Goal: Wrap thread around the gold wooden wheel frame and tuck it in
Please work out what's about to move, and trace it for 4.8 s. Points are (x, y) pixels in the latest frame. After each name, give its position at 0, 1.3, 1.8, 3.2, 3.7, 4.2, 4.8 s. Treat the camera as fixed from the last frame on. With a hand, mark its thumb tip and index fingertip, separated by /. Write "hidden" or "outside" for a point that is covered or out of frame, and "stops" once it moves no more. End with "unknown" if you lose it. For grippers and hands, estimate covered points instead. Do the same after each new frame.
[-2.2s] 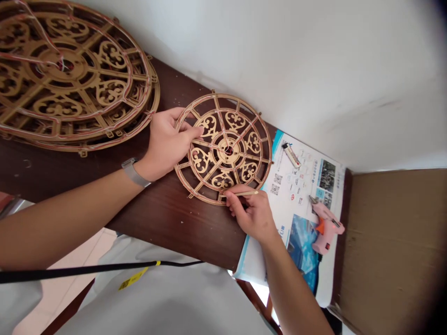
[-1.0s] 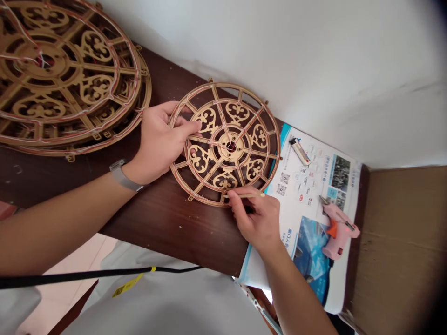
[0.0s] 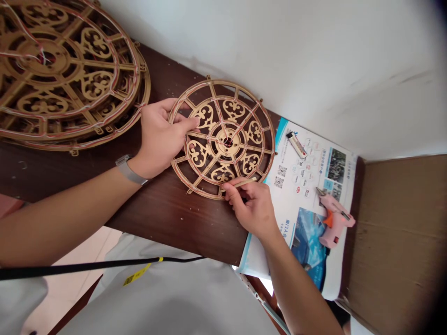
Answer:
thin wooden stick: (239, 184) (245, 189) (246, 188) (250, 186) (247, 184) (248, 187) (249, 191)
right hand: (225, 183)/(227, 199) (229, 183)/(224, 191) (229, 183)/(224, 187) (234, 182)/(232, 186) (233, 180)/(230, 185) (232, 181)/(230, 188) (233, 182)/(231, 192)

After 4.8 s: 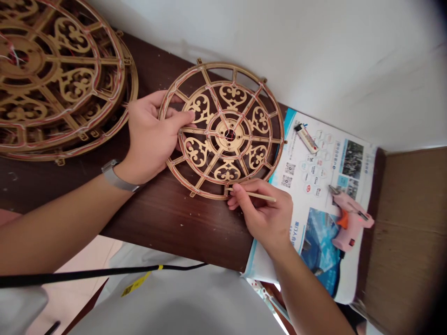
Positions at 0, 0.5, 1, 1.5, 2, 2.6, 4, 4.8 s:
right hand: (235, 185)/(233, 196) (234, 186)/(230, 193) (229, 187)/(227, 196) (229, 189)/(228, 201) (229, 189)/(228, 202) (232, 185)/(229, 197) (227, 187)/(229, 205) (233, 182)/(231, 202)

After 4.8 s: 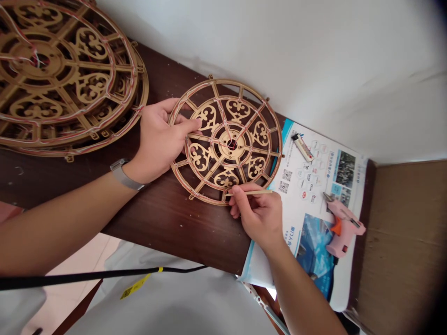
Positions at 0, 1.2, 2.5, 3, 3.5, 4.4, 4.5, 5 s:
thin wooden stick: (250, 193) (248, 191) (235, 190) (239, 185) (250, 183) (269, 184) (271, 184) (276, 184)
left hand: (203, 122)/(201, 114) (206, 122)/(198, 114) (223, 189)/(249, 161) (224, 191)/(245, 161) (223, 186)/(245, 166) (231, 177)/(228, 184) (231, 171)/(227, 177) (228, 176)/(227, 179)
right hand: (233, 185)/(231, 204) (233, 186)/(231, 199) (222, 188)/(227, 203) (227, 182)/(232, 203) (233, 179)/(234, 198) (258, 174)/(247, 193) (261, 173)/(249, 191) (266, 174)/(252, 188)

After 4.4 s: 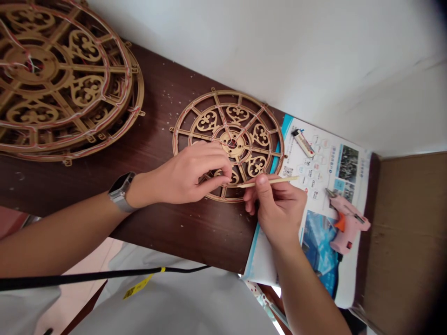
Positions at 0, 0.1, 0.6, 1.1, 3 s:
thin wooden stick: (268, 181) (270, 182) (275, 182) (251, 186) (285, 190)
left hand: (230, 176)/(227, 183) (229, 169)/(226, 176) (227, 175)/(226, 178) (225, 181)/(224, 186) (149, 71)/(140, 99)
right hand: (256, 172)/(247, 191) (260, 171)/(249, 189) (265, 172)/(251, 187) (233, 183)/(234, 200) (265, 182)/(257, 192)

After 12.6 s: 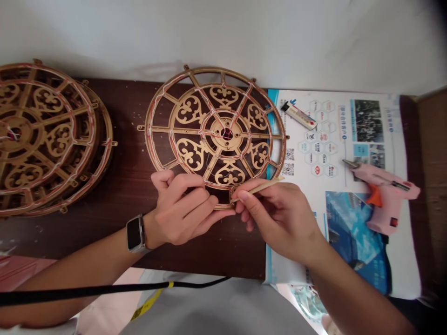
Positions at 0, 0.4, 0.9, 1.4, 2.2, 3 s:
small gold wheel frame with thread: (223, 134) (222, 133) (223, 132) (225, 135) (226, 142) (230, 142)
thin wooden stick: (258, 189) (254, 184) (257, 182) (255, 189) (248, 187) (248, 188)
right hand: (237, 194)/(239, 211) (235, 189)/(239, 206) (236, 185)/(241, 200) (234, 196)/(237, 213) (227, 189)/(232, 209) (231, 190)/(238, 210)

